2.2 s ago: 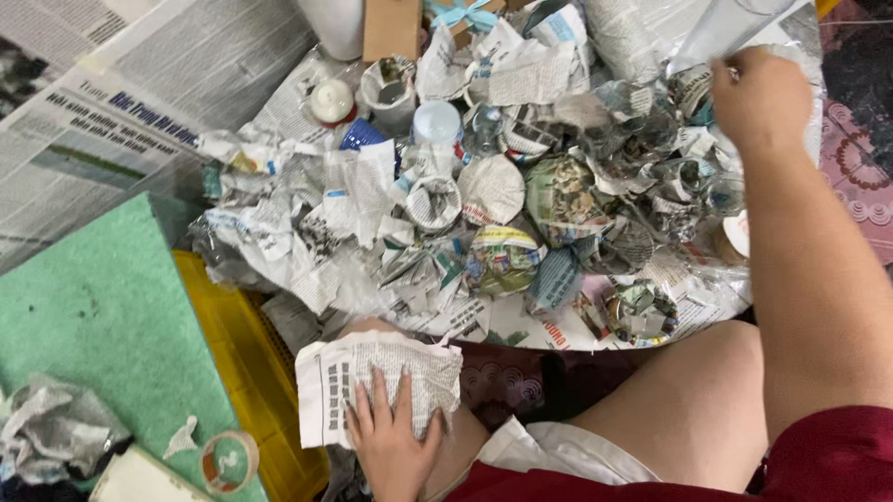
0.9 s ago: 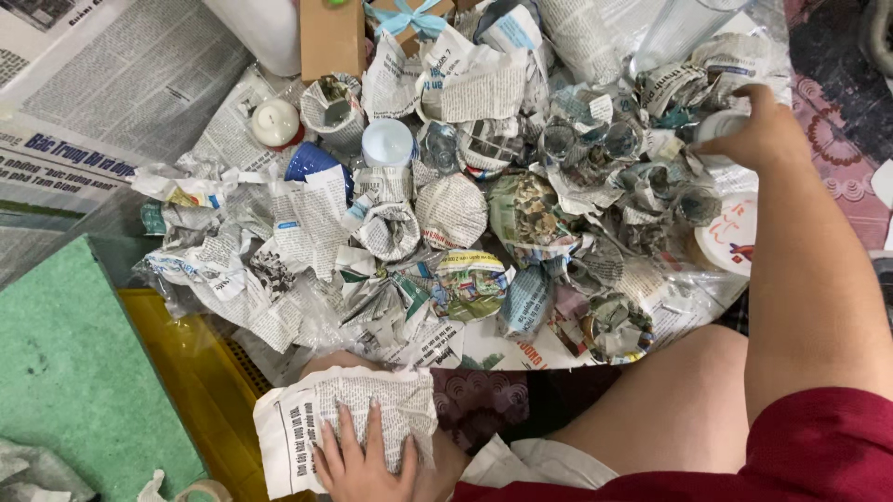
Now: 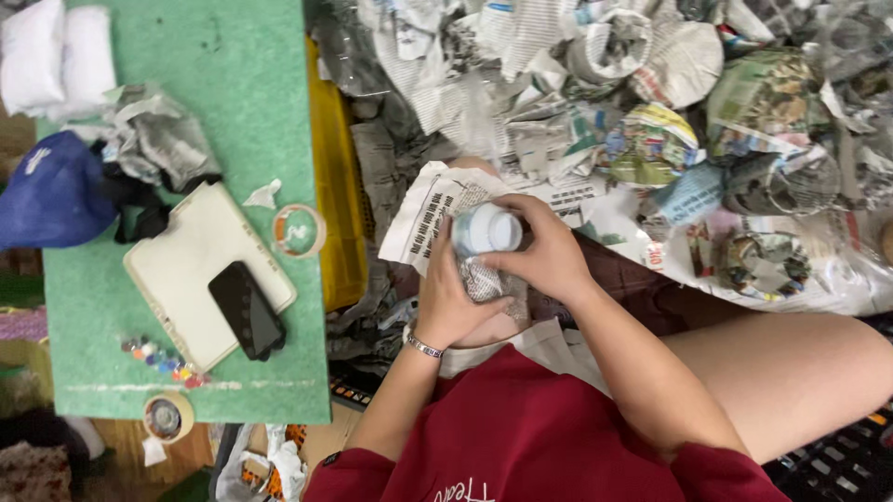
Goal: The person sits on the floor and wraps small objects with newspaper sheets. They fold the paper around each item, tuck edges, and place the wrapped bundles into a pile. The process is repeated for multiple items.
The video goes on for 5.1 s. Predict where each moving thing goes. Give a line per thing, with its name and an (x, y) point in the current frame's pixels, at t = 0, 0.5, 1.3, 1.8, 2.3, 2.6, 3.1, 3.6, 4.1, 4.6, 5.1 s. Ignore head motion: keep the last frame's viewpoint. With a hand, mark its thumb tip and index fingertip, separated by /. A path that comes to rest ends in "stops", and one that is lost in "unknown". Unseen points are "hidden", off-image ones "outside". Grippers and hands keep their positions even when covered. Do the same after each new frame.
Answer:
newspaper piece with bold black headline: (444, 230) (454, 237) (480, 280) (484, 271) (474, 256) (454, 266) (432, 262) (502, 292) (571, 286) (582, 293) (593, 298)
pale blue plastic cup: (487, 231) (500, 245) (472, 262) (470, 265) (476, 276) (455, 280) (456, 275) (502, 290) (575, 280) (589, 283) (596, 291)
left hand: (510, 302)/(451, 220) (513, 275)/(486, 214) (476, 215)/(446, 229) (474, 243)/(455, 232) (467, 235)/(448, 256) (459, 226)/(443, 244) (345, 254)/(350, 243) (505, 297)/(498, 263) (546, 251)/(560, 258) (574, 268)/(582, 253) (585, 261)/(585, 260)
right hand: (484, 262)/(499, 200) (543, 261)/(577, 204) (536, 265)/(526, 257) (545, 259)/(532, 254) (545, 263)/(538, 252) (499, 331)/(486, 284) (493, 300)/(479, 291) (540, 283)/(533, 278) (633, 263)/(619, 257) (617, 278)/(608, 280) (632, 293)/(613, 283)

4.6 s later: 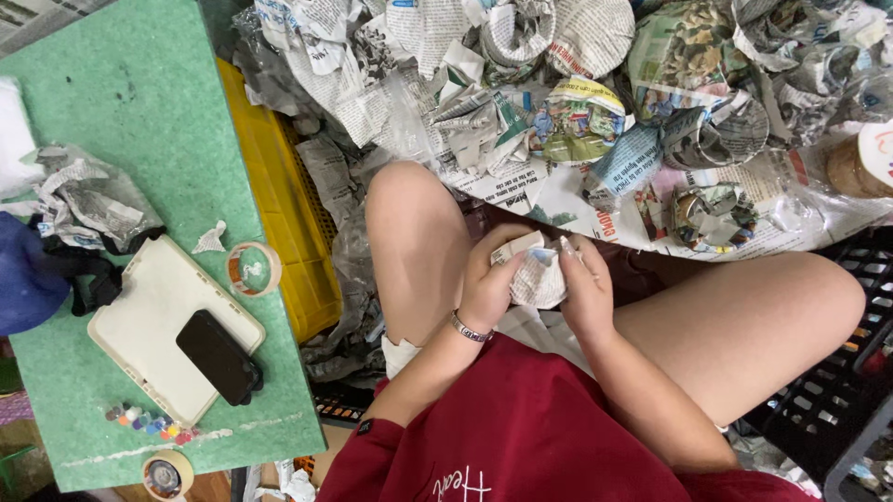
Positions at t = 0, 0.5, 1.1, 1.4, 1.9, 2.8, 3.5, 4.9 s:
newspaper piece with bold black headline: (534, 273) (545, 276) (551, 281) (553, 269) (570, 286) (631, 315) (621, 272) (832, 223)
left hand: (519, 251)/(525, 234) (527, 242)/(527, 242) (538, 247)/(526, 272) (531, 235)/(525, 260) (576, 247)/(560, 269) (651, 328)/(616, 307) (629, 286)/(599, 215) (598, 228)/(617, 230)
right hand: (566, 252)/(558, 255) (581, 264)/(563, 257) (577, 244)/(573, 247) (600, 238)/(568, 236) (570, 255)/(564, 263) (638, 322)/(580, 255) (635, 266)/(611, 236) (802, 225)/(813, 202)

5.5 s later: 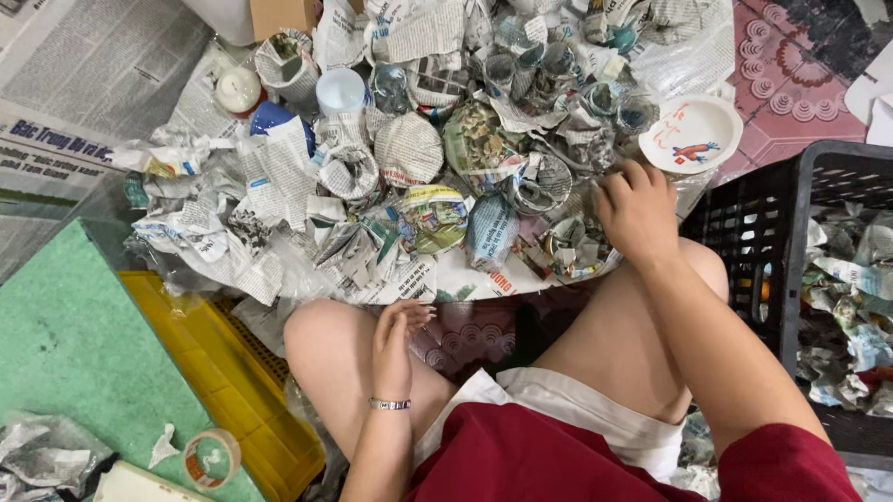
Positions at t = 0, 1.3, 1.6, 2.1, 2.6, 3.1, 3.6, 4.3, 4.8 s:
crumpled newspaper piece with blue lettering: (586, 146) (592, 127) (499, 297) (494, 316) (492, 337) (472, 336) (486, 322) (493, 307) (579, 274)
left hand: (401, 313)/(414, 305) (430, 322)/(433, 309) (497, 361)/(436, 298) (481, 360)/(447, 299) (470, 355)/(476, 328) (416, 337)/(418, 326) (427, 355)/(435, 330) (357, 307)/(374, 312) (362, 94)/(362, 100)
right hand: (597, 193)/(606, 184) (629, 135)/(641, 128) (542, 290)/(547, 299) (503, 328)/(495, 305) (504, 346)/(491, 332) (512, 359)/(500, 351) (528, 351)/(513, 328) (548, 315)/(541, 313) (609, 277)/(596, 272)

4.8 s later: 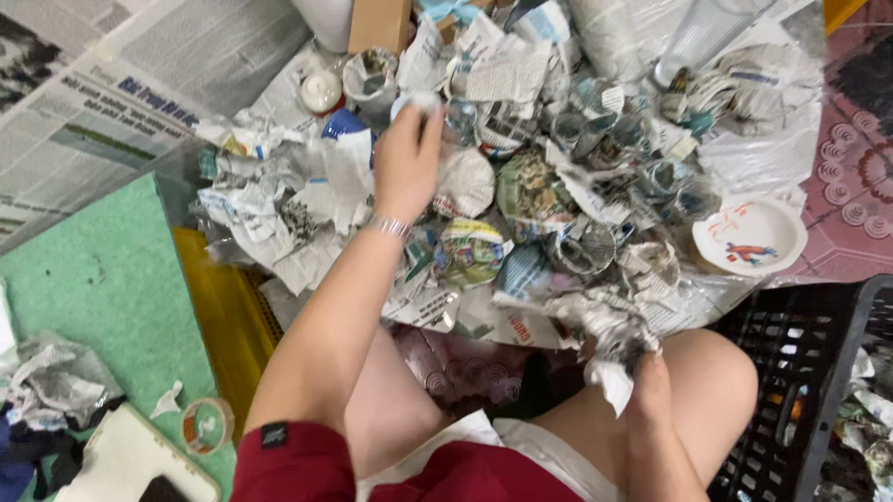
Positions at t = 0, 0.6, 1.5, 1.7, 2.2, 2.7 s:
crumpled newspaper piece with blue lettering: (603, 332) (590, 310) (413, 335) (395, 294) (405, 297) (405, 294)
small clear glass: (459, 123) (459, 123) (459, 123) (459, 123) (450, 98) (450, 100)
left hand: (436, 119)/(434, 124) (522, 306)/(517, 301) (384, 298)/(383, 281) (399, 283)/(407, 276) (400, 273)/(411, 271) (407, 277)/(405, 260)
right hand: (633, 343)/(620, 334) (583, 346)/(582, 323) (468, 344)/(461, 325) (464, 177)/(470, 149) (448, 119)/(442, 58) (462, 92)/(466, 45)

